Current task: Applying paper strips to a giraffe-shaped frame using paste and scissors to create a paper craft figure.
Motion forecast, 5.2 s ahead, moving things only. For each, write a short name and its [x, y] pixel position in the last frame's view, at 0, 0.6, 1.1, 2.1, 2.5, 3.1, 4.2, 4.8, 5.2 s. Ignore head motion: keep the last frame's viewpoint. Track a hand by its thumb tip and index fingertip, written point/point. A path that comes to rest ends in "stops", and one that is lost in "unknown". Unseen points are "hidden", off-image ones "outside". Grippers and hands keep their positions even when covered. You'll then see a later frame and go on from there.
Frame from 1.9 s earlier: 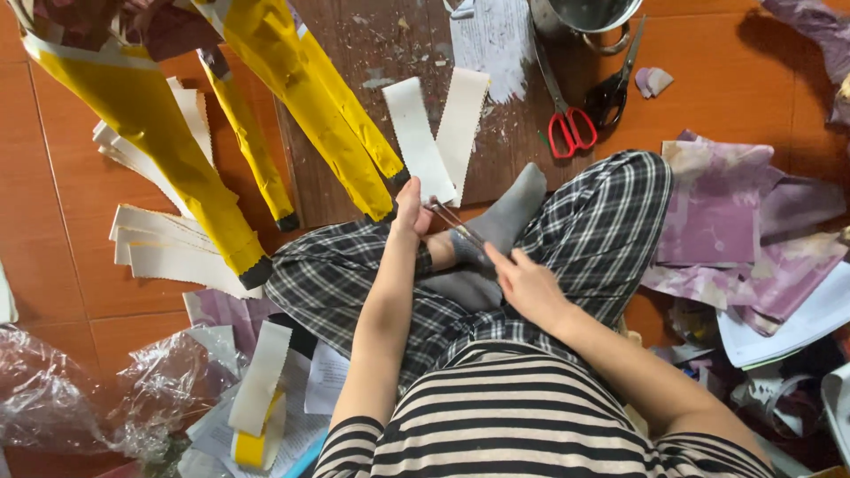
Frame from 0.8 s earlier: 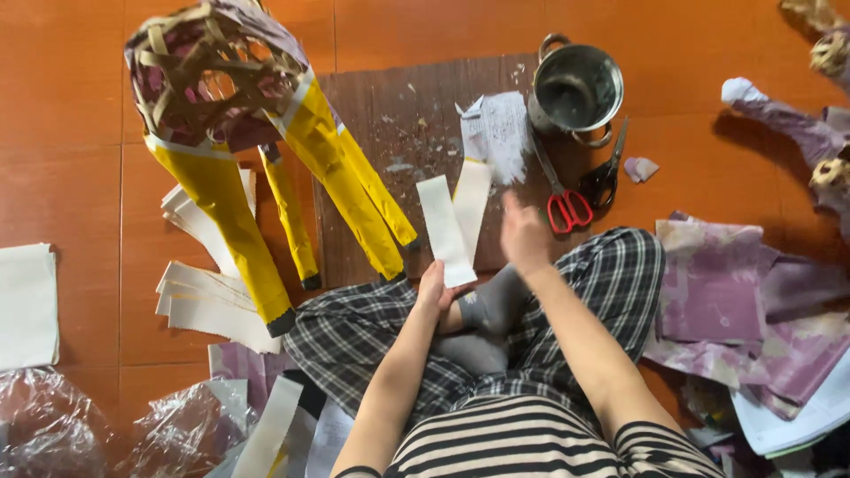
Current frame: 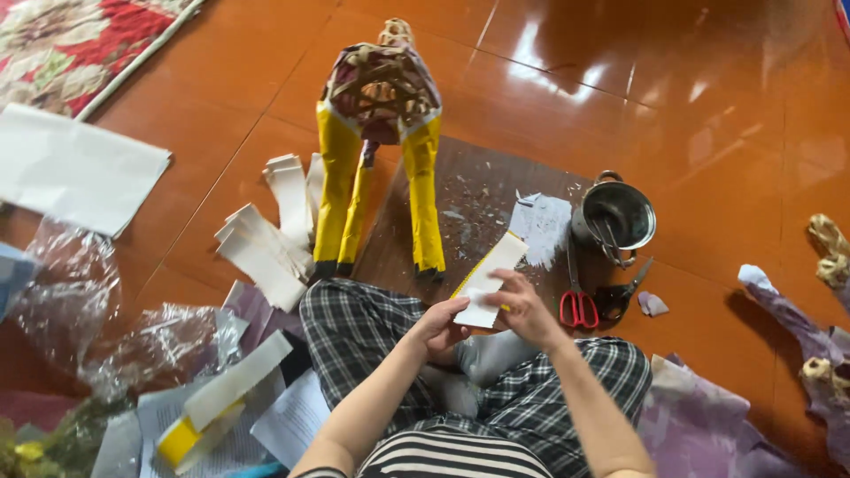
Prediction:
bamboo giraffe frame with yellow legs: [380, 113] [309, 91] [344, 116] [360, 138] [360, 138] [382, 138] [385, 130] [364, 160] [364, 160]
paste brush: [607, 242] [607, 242] [607, 242] [607, 242] [607, 242] [607, 242] [607, 242] [593, 229] [607, 237]
yellow and white paper strip: [483, 295] [492, 312] [476, 312] [355, 189] [371, 170] [380, 169] [381, 155] [356, 174] [356, 174]
left hand: [472, 295]/[476, 302] [317, 232]/[326, 221] [369, 247]/[374, 228] [295, 187]/[297, 181] [299, 153]/[307, 157] [313, 145]/[320, 156] [237, 107]/[256, 130] [280, 203]/[291, 204] [471, 307]/[456, 288]
right hand: [494, 302]/[489, 296] [511, 309]/[488, 299] [499, 314]/[473, 301] [431, 201]/[426, 201] [448, 180]/[443, 181] [444, 168]/[436, 180] [439, 151]/[439, 129] [554, 252]/[571, 241] [602, 262]/[603, 265]

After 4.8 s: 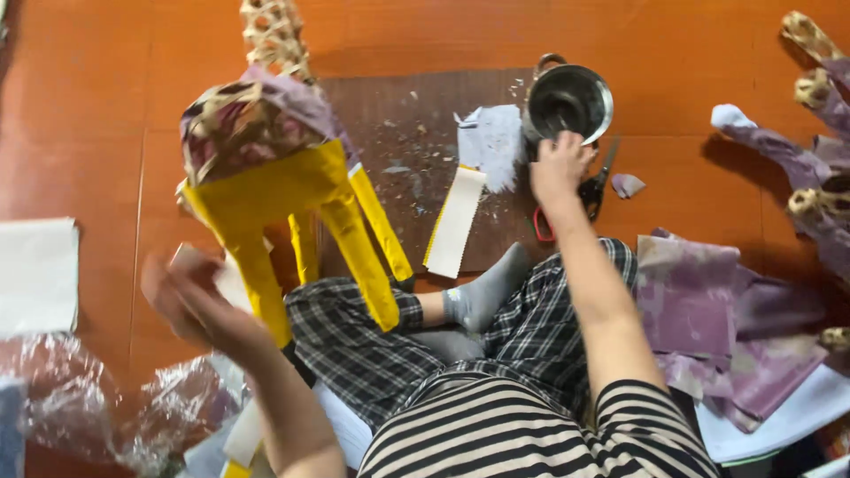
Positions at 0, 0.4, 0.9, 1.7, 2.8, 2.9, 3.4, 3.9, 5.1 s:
paste brush: [563, 130] [582, 128] [564, 171] [439, 185] [457, 273] [466, 277] [564, 162] [565, 131] [505, 149]
yellow and white paper strip: [456, 222] [461, 220] [462, 213] [431, 218] [420, 208] [419, 209] [432, 228] [431, 236] [436, 238]
left hand: [195, 282]/[212, 269] [461, 256]/[440, 243] [442, 236]/[435, 235] [439, 250]/[434, 249] [427, 239]/[434, 238] [426, 239]/[433, 239] [439, 253]/[442, 253] [446, 265]/[447, 265] [450, 260]/[452, 258]
right hand: [528, 167]/[543, 149] [582, 156]/[584, 158] [571, 213]/[559, 204] [473, 223]/[460, 199] [500, 308]/[484, 288] [506, 309]/[490, 289] [579, 201]/[580, 193] [579, 167]/[576, 160] [520, 189]/[515, 176]

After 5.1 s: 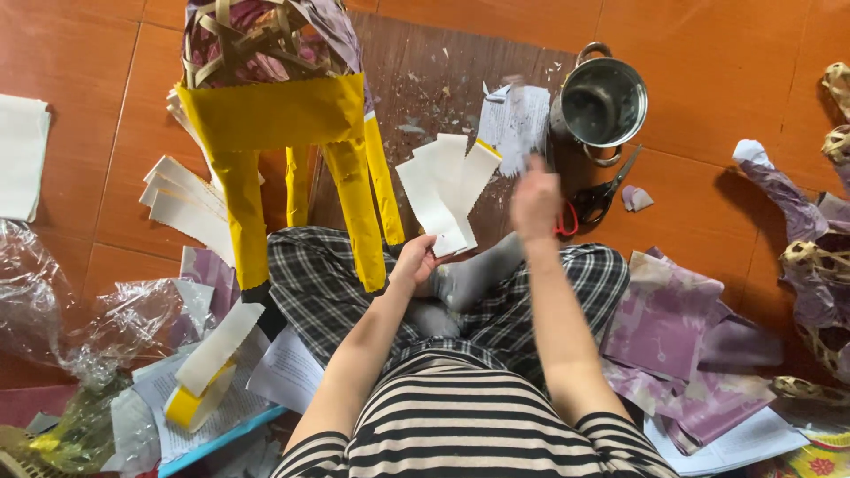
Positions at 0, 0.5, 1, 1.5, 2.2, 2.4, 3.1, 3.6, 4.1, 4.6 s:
bamboo giraffe frame with yellow legs: [272, 93] [272, 93] [272, 93] [272, 93] [272, 93] [272, 93] [262, 81] [268, 82] [258, 80] [245, 104]
paste brush: [523, 126] [609, 142] stops
yellow and white paper strip: [429, 206] [432, 198] [463, 163] [480, 204] [270, 107] [250, 72] [255, 76] [262, 79] [251, 72] [234, 85]
left hand: [438, 232]/[441, 230] [437, 208]/[442, 204] [452, 171]/[463, 168] [469, 200]/[458, 177] [154, 114]/[153, 111] [132, 80]/[124, 76] [174, 84]/[170, 47] [175, 79]/[195, 57] [172, 78]/[217, 82] [106, 152]/[128, 145]
right hand: [526, 173]/[525, 159] [500, 204]/[503, 197] [464, 203]/[470, 196] [487, 193]/[497, 190] [383, 91]/[385, 84] [360, 53]/[361, 48] [346, 74]/[339, 49] [340, 84]/[331, 52] [328, 78]/[325, 43] [411, 142]/[412, 112]

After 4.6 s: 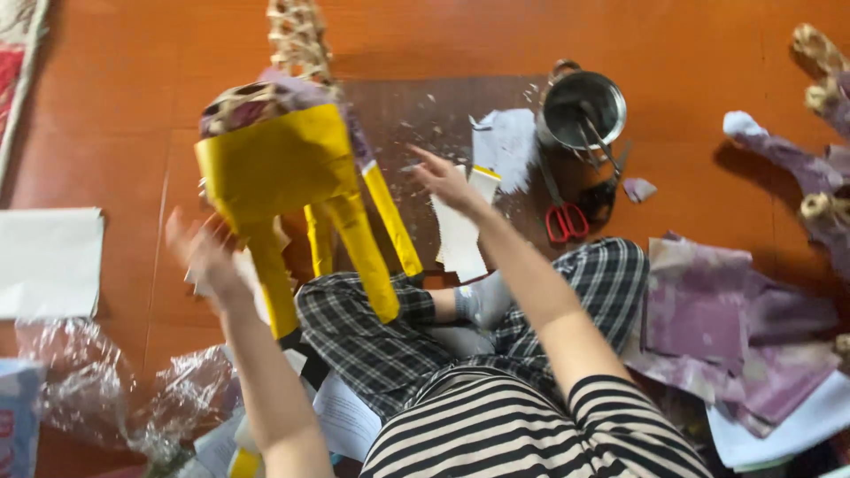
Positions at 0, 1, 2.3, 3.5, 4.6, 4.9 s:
paste brush: [596, 137] [581, 158] [457, 210] [497, 268] [587, 141] [587, 141]
yellow and white paper strip: [456, 232] [466, 222] [449, 232] [441, 207] [478, 205] [446, 215]
left hand: [182, 218]/[194, 212] [473, 267]/[451, 255] [464, 262]/[459, 257] [443, 216]/[451, 213] [461, 202]/[458, 198] [438, 204]/[432, 202]
right hand: [420, 169]/[416, 143] [585, 191]/[577, 187] [493, 254]/[481, 224] [524, 304]/[508, 282] [503, 217]/[496, 209] [457, 211]/[451, 182]

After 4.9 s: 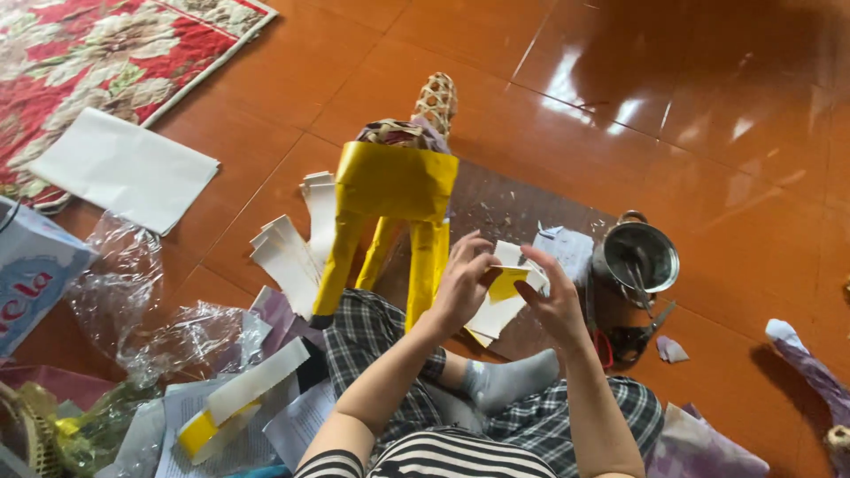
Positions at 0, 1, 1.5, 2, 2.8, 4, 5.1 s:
bamboo giraffe frame with yellow legs: [398, 179] [398, 179] [394, 173] [394, 169] [389, 172] [463, 179] [449, 197]
yellow and white paper strip: [507, 280] [398, 147] [396, 148] [399, 148] [396, 150] hidden hidden
left hand: [502, 271]/[499, 267] [340, 141]/[344, 152] [347, 152]/[340, 131] [356, 150]/[363, 138] [358, 145]/[357, 122] [420, 254]/[407, 220] [439, 299]/[432, 301]
right hand: [515, 282]/[520, 258] [454, 164]/[464, 138] [450, 168]/[444, 146] [451, 166]/[447, 146] [449, 168]/[446, 151] [452, 296]/[461, 259] [477, 331]/[482, 322]

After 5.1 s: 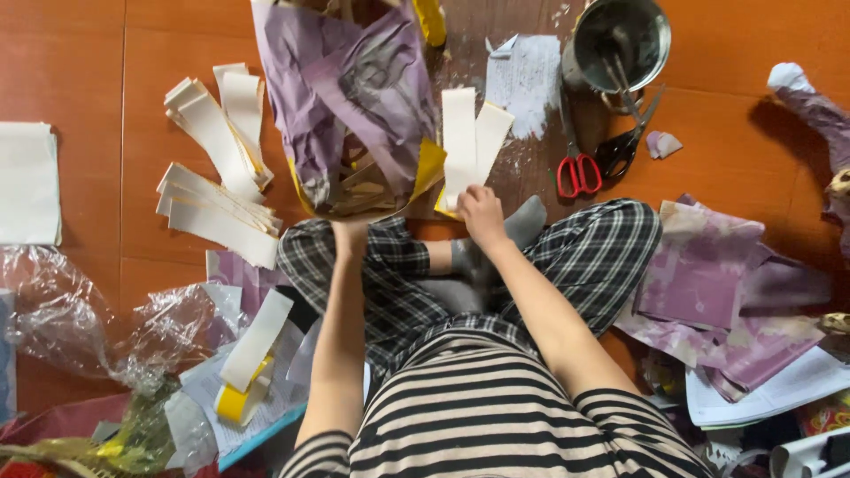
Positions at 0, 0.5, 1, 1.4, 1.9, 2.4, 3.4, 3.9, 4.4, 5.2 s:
bamboo giraffe frame with yellow legs: [348, 93] [321, 82] stops
paste brush: [623, 86] [623, 86] [631, 81] [579, 143] [458, 152] [460, 144] [511, 234] [623, 91] [620, 100] [620, 100]
yellow and white paper strip: [460, 146] [451, 173] [463, 169] [457, 170] [452, 181] [449, 177] [457, 159] [473, 171] [500, 203] [341, 320]
left hand: [403, 198]/[397, 201] [445, 201]/[434, 201] [444, 203]/[440, 199] [460, 204]/[453, 198] [461, 209]/[456, 204] [458, 204]/[448, 202] [448, 178]/[456, 177] [457, 176]/[469, 172] [471, 182]/[472, 169] [314, 293]/[317, 292]
right hand: [456, 206]/[459, 195] [481, 189]/[487, 180] [599, 119]/[603, 109] [579, 188]/[572, 181] [490, 193]/[481, 163] [485, 188]/[481, 162] [523, 275]/[520, 245] [618, 136]/[629, 122] [511, 200]/[510, 203] [445, 253]/[444, 246]

